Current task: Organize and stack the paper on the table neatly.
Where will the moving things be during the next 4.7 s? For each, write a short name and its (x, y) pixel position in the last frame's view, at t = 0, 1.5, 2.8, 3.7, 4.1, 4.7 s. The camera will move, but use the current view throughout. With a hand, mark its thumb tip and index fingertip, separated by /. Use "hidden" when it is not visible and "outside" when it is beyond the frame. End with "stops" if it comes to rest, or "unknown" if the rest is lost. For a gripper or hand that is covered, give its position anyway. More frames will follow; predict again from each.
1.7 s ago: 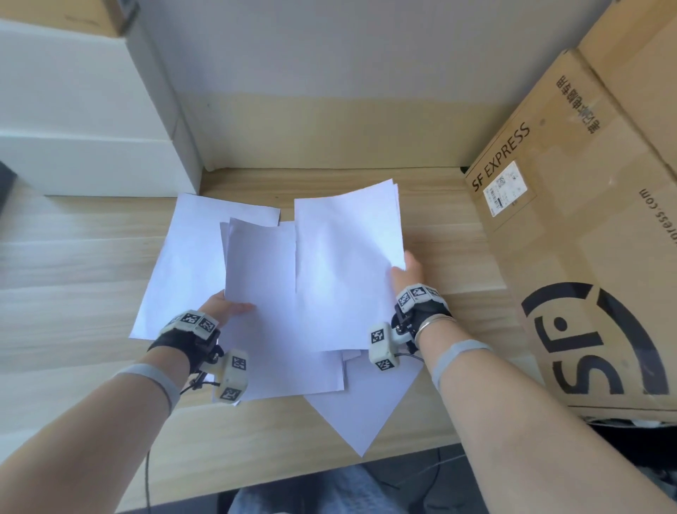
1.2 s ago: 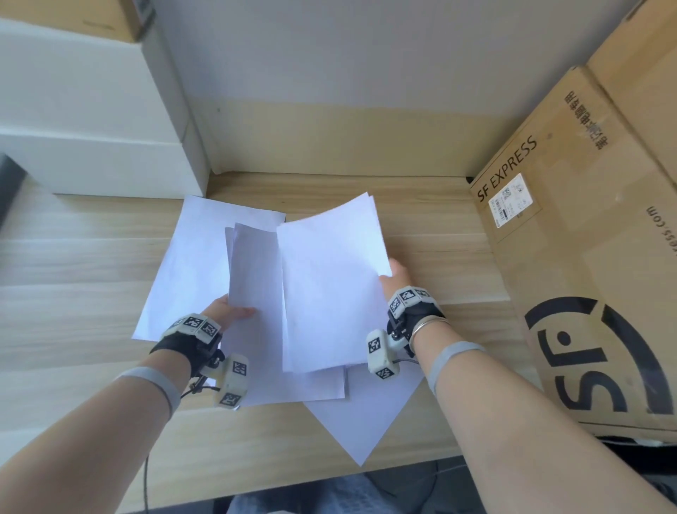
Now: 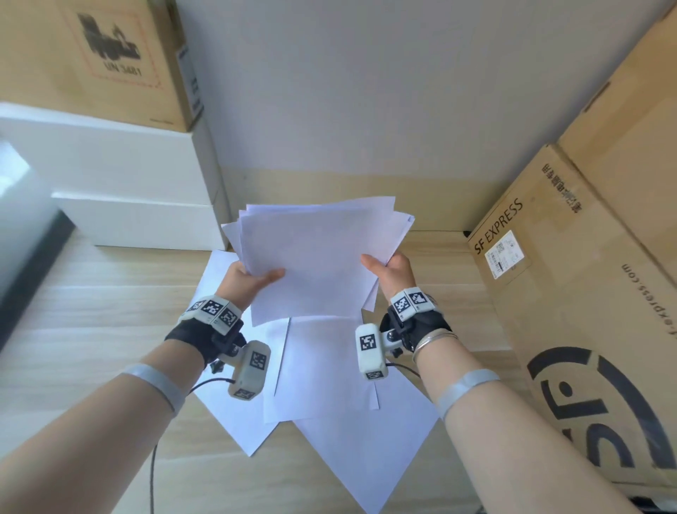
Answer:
main stack of white paper: (314, 260) (312, 278) (314, 277) (256, 306) (190, 330) (183, 341)
white paper sheet: (238, 355) (238, 355) (238, 355) (238, 355) (238, 355) (158, 305)
left hand: (287, 273)/(279, 263) (278, 260)/(268, 239) (287, 300)/(279, 285) (225, 314)/(222, 309) (153, 344)/(152, 340) (145, 356)/(142, 349)
right hand: (364, 259)/(365, 250) (392, 211)/(380, 212) (346, 288)/(354, 278) (305, 298)/(306, 308) (272, 320)/(281, 302) (273, 322)/(295, 284)

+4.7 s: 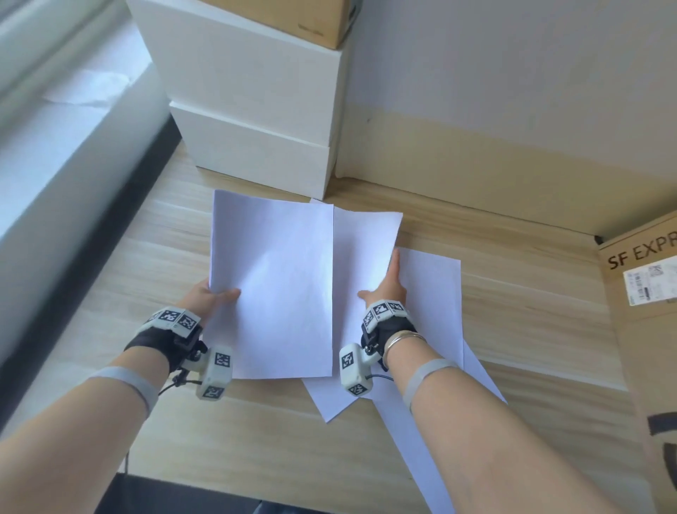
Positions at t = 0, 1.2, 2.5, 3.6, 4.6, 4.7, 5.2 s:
main stack of white paper: (273, 288) (323, 309) (354, 313) (350, 310) (350, 309) stops
white paper sheet: (354, 291) (471, 348) (530, 384) (537, 347) hidden hidden hidden
white paper sheet: (425, 313) (425, 313) (416, 344) hidden hidden hidden hidden
left hand: (238, 295)/(234, 287) (290, 310)/(287, 305) (320, 312)/(320, 310) (324, 311)/(318, 306) (318, 307)/(314, 302) (318, 307)/(315, 300) (323, 304)/(322, 296)
right hand: (365, 292)/(395, 256) (459, 334)/(474, 315) (519, 363)/(510, 357) (505, 333)/(497, 333) (447, 309)/(472, 302) (448, 306)/(480, 295) (461, 303)/(495, 295)

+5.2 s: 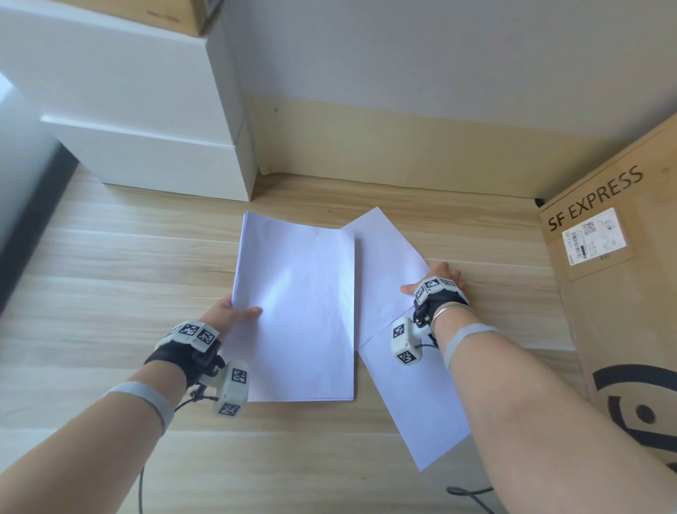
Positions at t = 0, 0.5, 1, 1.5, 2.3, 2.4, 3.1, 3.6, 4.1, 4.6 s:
main stack of white paper: (294, 312) (300, 312) (303, 318) (305, 325) (311, 338) (311, 338) (310, 332) (288, 328) (327, 318) (368, 216)
white paper sheet: (381, 270) (381, 270) (387, 275) (387, 273) (402, 346) (401, 349) (444, 313) (362, 323) (329, 299) (373, 199)
white paper sheet: (421, 376) (421, 376) (421, 376) (421, 376) (421, 376) (421, 376) (460, 436) (390, 432) hidden hidden
left hand: (258, 314)/(258, 305) (265, 313)/(264, 305) (267, 318)/(266, 312) (269, 328)/(266, 318) (276, 338)/(275, 327) (276, 338)/(276, 328) (276, 332)/(272, 322) (284, 329)/(278, 321) (297, 331)/(291, 317) (324, 253)/(315, 247)
right hand: (404, 289)/(438, 275) (419, 284)/(425, 275) (419, 273)/(420, 285) (377, 312)/(385, 316) (433, 342)/(452, 321) (435, 345)/(449, 325) (516, 311)/(502, 296) (422, 315)/(418, 287) (358, 316)/(394, 276) (421, 254)/(421, 235)

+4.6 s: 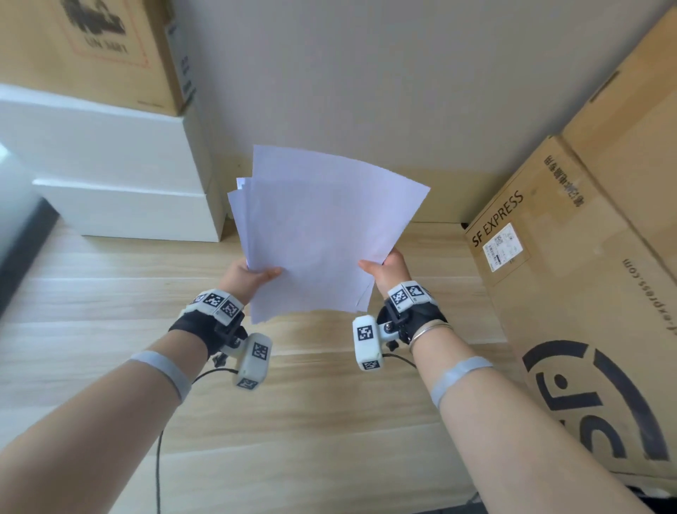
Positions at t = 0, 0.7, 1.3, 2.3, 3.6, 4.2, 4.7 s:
main stack of white paper: (317, 238) (307, 259) (310, 258) (309, 254) (292, 304) (298, 348) (292, 394)
left hand: (284, 271)/(276, 266) (277, 235)/(269, 226) (244, 203)/(253, 210) (280, 264)/(277, 257) (261, 333)/(261, 327) (267, 367)/(265, 350) (255, 413)/(254, 388)
right hand: (362, 265)/(362, 251) (372, 202)/(370, 193) (377, 214)/(364, 208) (343, 258)/(348, 256) (320, 317)/(336, 317) (334, 350)/(350, 342) (332, 383)/(337, 364)

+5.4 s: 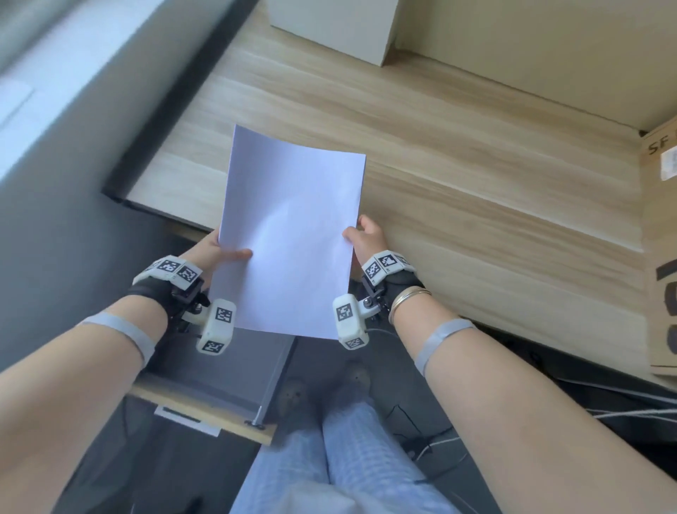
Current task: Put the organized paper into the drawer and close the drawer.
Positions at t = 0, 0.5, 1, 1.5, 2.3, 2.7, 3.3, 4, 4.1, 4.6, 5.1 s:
main stack of white paper: (288, 235) (187, 318) (201, 344) (234, 318) (257, 310) (251, 313) (251, 313) (251, 313) hidden hidden hidden
gray drawer with wooden front: (206, 408) (206, 408) (206, 408) (206, 408) (206, 408) (206, 408) (168, 390) (222, 306) (230, 295) (257, 274) (259, 276)
left hand: (249, 256)/(256, 230) (156, 338)/(164, 308) (170, 358)/(176, 334) (207, 327)/(208, 309) (232, 308)/(221, 296) (189, 333)/(190, 323) (143, 379)/(115, 378) (206, 328)/(208, 300) (215, 320)/(218, 290) (235, 294)/(245, 265) (237, 295)/(249, 265)
right hand: (345, 237)/(345, 234) (253, 299)/(255, 307) (261, 335)/(261, 335) (282, 323)/(282, 316) (309, 310)/(300, 310) (307, 311)/(299, 312) (303, 320)/(296, 316) (331, 313)/(328, 307) (336, 311)/(332, 306) (349, 313)/(345, 309) (341, 307)/(333, 308)

